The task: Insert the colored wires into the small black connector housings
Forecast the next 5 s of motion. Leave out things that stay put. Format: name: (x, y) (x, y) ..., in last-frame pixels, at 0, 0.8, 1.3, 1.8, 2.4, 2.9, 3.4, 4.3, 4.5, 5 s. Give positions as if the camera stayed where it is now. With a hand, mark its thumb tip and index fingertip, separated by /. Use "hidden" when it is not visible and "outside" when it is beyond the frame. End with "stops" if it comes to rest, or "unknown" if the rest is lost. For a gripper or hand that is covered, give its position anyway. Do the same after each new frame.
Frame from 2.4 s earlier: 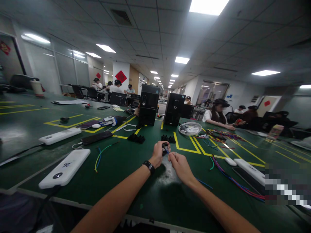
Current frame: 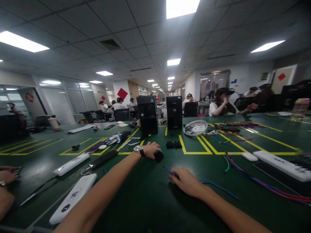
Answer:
small black connector housing: (158, 156) (152, 154) stops
blue wire: (203, 181) (177, 178) (112, 184) stops
small black connector housing: (170, 145) (170, 145) (170, 145) (170, 145) (178, 155) (171, 156) (175, 157) (173, 158) stops
short yellow-green wire: (228, 164) (228, 164) (228, 164) (228, 164) (226, 164) (177, 164) (178, 163) (176, 170) (174, 169) (173, 168)
left hand: (154, 159)/(163, 154) (150, 144)/(155, 138) (150, 134)/(153, 127) (174, 145)/(170, 143) (183, 163)/(175, 154) (177, 163)/(168, 152) (179, 165)/(174, 154) (173, 156)/(173, 154) stops
right hand: (171, 176)/(171, 181) (164, 158)/(163, 164) (129, 158)/(128, 157) (232, 150)/(233, 150) (222, 157)/(223, 157) (176, 163)/(177, 169) (179, 161)/(179, 167) (174, 166)/(173, 172) (173, 168)/(172, 173) (173, 168)/(172, 174)

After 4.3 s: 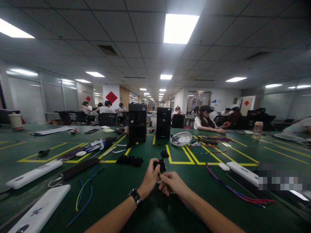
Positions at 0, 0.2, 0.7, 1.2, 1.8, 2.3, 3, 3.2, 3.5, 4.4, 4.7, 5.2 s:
small black connector housing: (159, 166) (158, 165) (158, 168) (157, 170) (157, 166) (157, 168) (157, 168) (156, 166) (155, 166) (156, 168) (156, 169) (149, 163)
short yellow-green wire: (162, 178) (160, 176) (159, 176) hidden hidden (156, 175) (156, 174) (158, 171) (157, 173) (157, 175) (155, 175) (146, 188)
left hand: (160, 164)/(159, 162) (160, 164)/(160, 161) (160, 165)/(162, 162) (159, 167)/(162, 167) (161, 163)/(160, 157) (151, 155)/(161, 161) (153, 159)/(154, 154) (153, 158)/(154, 153) (154, 159)/(154, 153) (153, 161)/(153, 157) (153, 161)/(152, 157) (147, 158)/(146, 154)
right hand: (160, 174)/(158, 181) (159, 176)/(158, 182) (159, 176)/(158, 183) (158, 178)/(155, 185) (158, 176)/(158, 184) (155, 179)/(157, 189) (157, 177)/(157, 187) (161, 172)/(161, 183) (158, 175)/(159, 186) (158, 179)/(157, 189) (157, 178)/(156, 189) (153, 185)/(151, 195)

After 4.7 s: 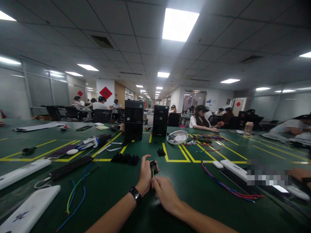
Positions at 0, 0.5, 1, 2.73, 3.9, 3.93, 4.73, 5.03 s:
small black connector housing: (154, 168) (146, 162) (160, 175) (139, 160) (145, 162) stops
short yellow-green wire: (153, 173) (143, 187) (161, 170) (89, 188) stops
small black connector housing: (161, 152) (161, 152) (161, 152) (161, 152) (170, 159) (171, 160) (173, 187) (167, 177)
long green wire: hidden hidden hidden hidden (210, 174) (210, 174) (205, 174) (203, 174)
left hand: (151, 160)/(150, 156) (145, 157)/(143, 153) (158, 162)/(161, 166) (192, 223)/(197, 219) (171, 161)/(169, 157) (172, 162)/(170, 158) (174, 194)/(174, 179) (171, 184)/(168, 170)
right hand: (155, 177)/(154, 188) (151, 184)/(149, 194) (158, 184)/(159, 167) (135, 164)/(133, 164) (215, 170)/(213, 170) (215, 169)/(213, 169) (206, 173)/(202, 169) (198, 167)/(197, 165)

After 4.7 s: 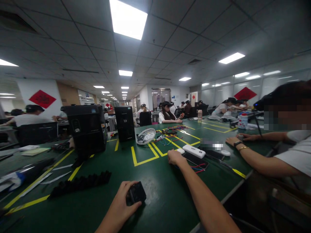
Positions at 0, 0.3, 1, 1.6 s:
small black connector housing: (138, 193) (130, 185) (127, 181) (123, 177)
long green wire: (170, 164) (168, 165) (153, 170) (128, 176)
left hand: (139, 200)/(139, 183) (134, 191)/(132, 176) (132, 185)/(125, 173) (123, 181)/(123, 168)
right hand: (170, 163)/(168, 161) (163, 160)/(163, 158) (144, 157)/(143, 159) (126, 173)/(129, 175)

